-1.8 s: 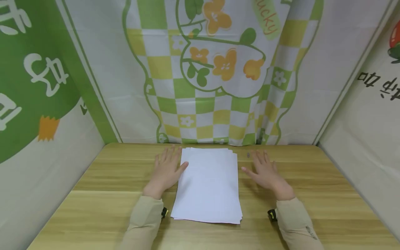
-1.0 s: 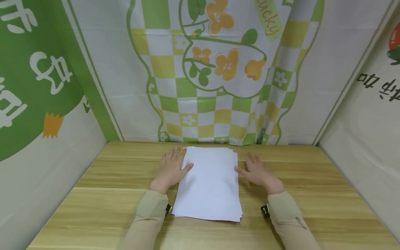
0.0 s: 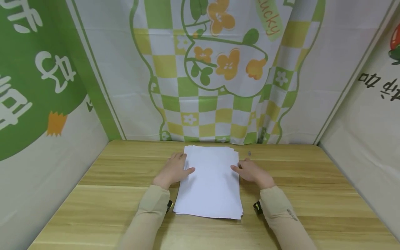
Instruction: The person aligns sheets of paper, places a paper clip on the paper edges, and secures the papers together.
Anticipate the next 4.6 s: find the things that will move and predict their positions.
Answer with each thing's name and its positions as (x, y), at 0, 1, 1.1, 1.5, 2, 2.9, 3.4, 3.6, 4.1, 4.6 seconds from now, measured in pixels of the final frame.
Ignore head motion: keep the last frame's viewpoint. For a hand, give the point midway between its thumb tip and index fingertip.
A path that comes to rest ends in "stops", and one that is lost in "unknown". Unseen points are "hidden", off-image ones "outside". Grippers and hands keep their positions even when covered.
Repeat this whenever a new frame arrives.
left hand: (185, 160) (181, 169) (181, 169) (181, 166) (181, 162) (181, 160) (181, 161) stops

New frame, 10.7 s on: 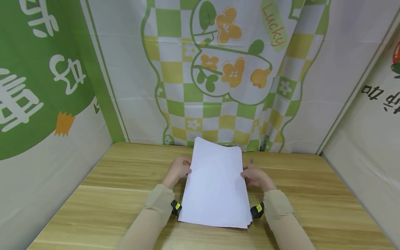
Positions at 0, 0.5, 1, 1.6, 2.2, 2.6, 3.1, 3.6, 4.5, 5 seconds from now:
stack of white paper: (216, 183) (216, 179) (216, 174) (216, 167) (217, 162) (218, 158) (220, 155) (219, 150) stops
left hand: (186, 167) (185, 165) (185, 162) (185, 156) (185, 151) (186, 149) (187, 148) (186, 144) stops
right hand: (234, 171) (234, 167) (235, 163) (237, 155) (239, 150) (239, 148) (241, 145) stops

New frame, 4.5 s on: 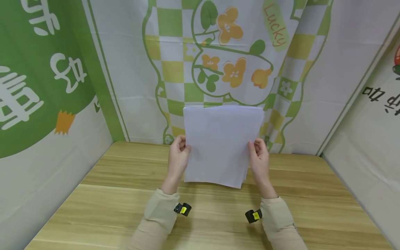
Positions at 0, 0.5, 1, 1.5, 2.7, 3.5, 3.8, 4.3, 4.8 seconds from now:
right hand: (243, 142) (242, 143) (240, 144) (240, 146) stops

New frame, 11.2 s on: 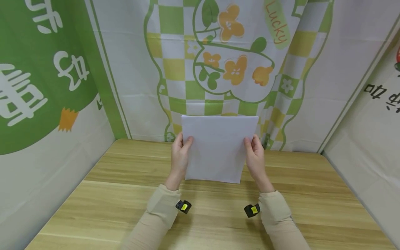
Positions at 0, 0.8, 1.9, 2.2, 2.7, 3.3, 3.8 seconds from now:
left hand: (187, 134) (190, 132) (187, 131) (187, 129) stops
right hand: (239, 136) (242, 135) (244, 132) (243, 131) stops

